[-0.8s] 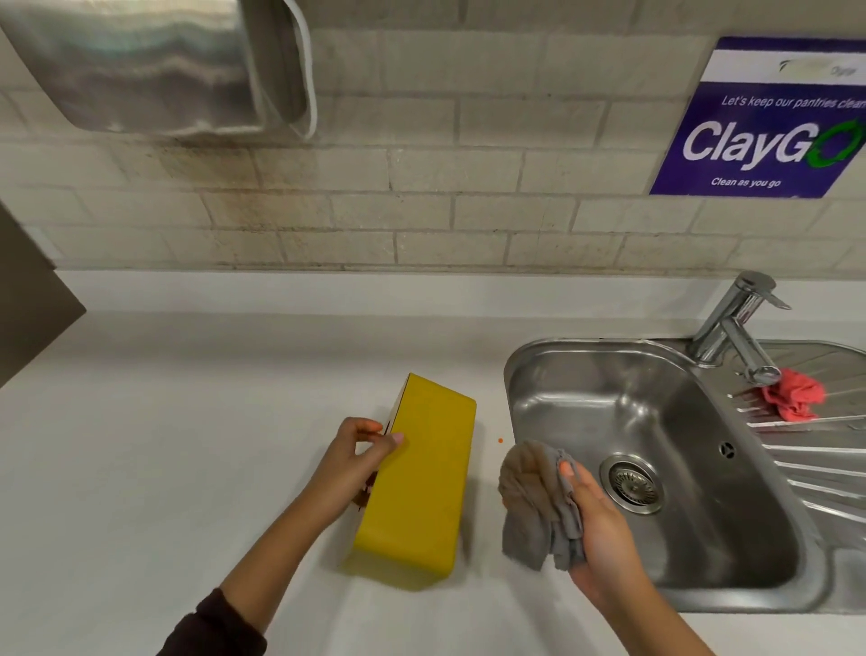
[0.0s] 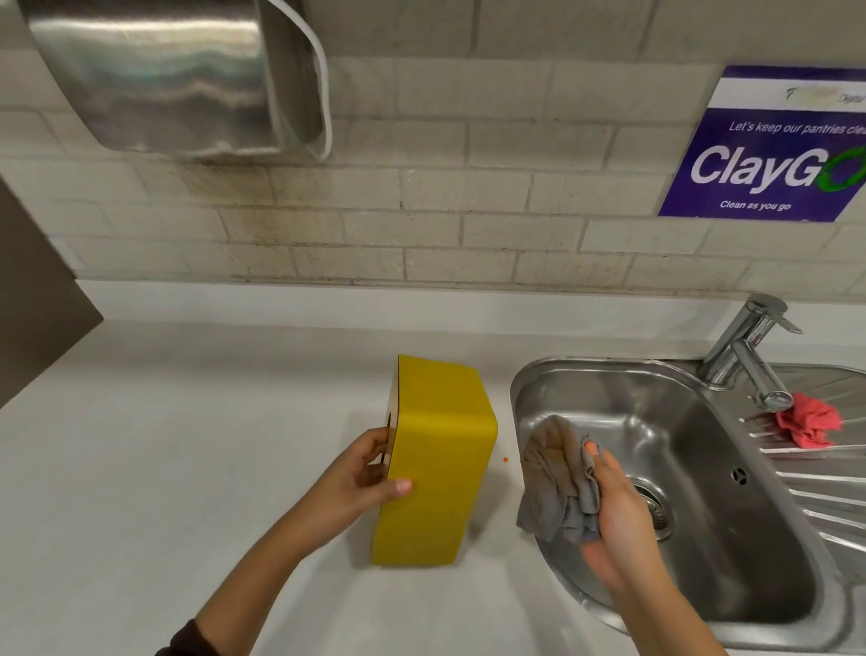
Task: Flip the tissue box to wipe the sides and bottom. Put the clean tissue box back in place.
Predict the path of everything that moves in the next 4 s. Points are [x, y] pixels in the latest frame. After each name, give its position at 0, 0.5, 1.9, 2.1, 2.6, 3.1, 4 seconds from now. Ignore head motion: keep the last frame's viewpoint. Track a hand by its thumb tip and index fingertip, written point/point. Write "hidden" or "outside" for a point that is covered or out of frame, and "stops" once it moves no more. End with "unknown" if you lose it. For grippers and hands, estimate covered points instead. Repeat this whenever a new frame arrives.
yellow tissue box: [433, 460] [415, 471] [305, 489] [304, 491] [304, 491] [304, 492] [455, 363]
grey cloth: [558, 482] [519, 451] [505, 528] [495, 547] [479, 573] [472, 556] [472, 556]
left hand: [411, 480]/[412, 435] [390, 532]/[385, 457] [358, 504]/[365, 462] [368, 482]/[384, 467] [379, 494]/[398, 485] [251, 478]/[223, 445] [448, 338]/[452, 317]
right hand: [584, 447]/[559, 443] [541, 415]/[517, 409] [519, 485]/[503, 488] [502, 535]/[494, 526] [473, 571]/[479, 545] [390, 487]/[412, 455] [435, 422]/[478, 386]

